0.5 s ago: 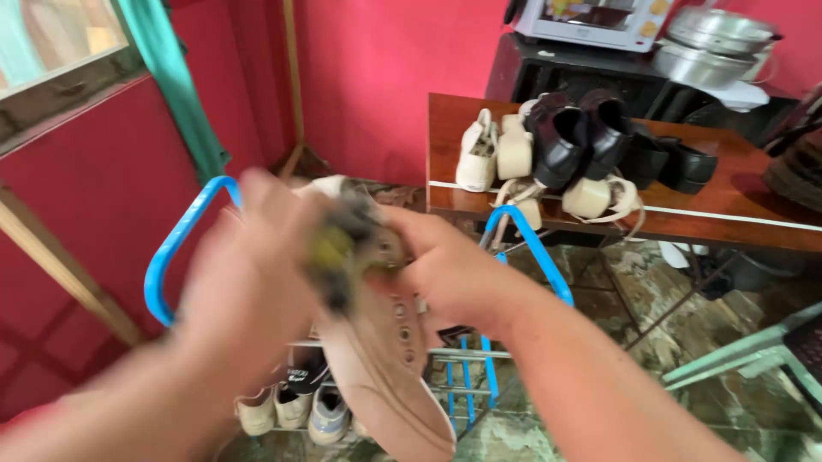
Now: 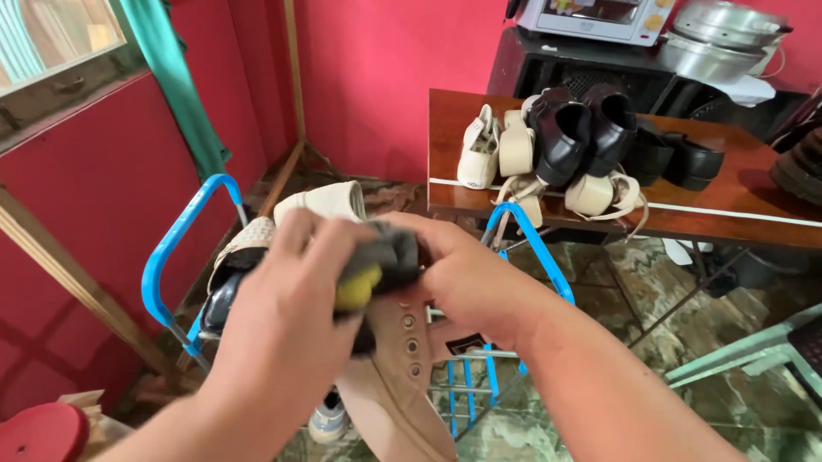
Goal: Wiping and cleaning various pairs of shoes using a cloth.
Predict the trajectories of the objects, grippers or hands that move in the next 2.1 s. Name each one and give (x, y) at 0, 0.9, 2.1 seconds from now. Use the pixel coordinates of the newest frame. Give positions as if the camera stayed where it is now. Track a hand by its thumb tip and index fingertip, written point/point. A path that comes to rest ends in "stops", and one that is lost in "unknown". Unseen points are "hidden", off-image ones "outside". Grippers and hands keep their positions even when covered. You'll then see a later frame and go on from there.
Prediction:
beige canvas sneaker: (385, 340) (382, 351) (373, 284)
gray and yellow cloth: (370, 276) (375, 307) (276, 193)
left hand: (341, 293)/(341, 227) (362, 341)/(361, 271) (303, 213)/(308, 163)
right hand: (379, 298)/(352, 236) (388, 269)/(352, 236) (395, 202)/(373, 179)

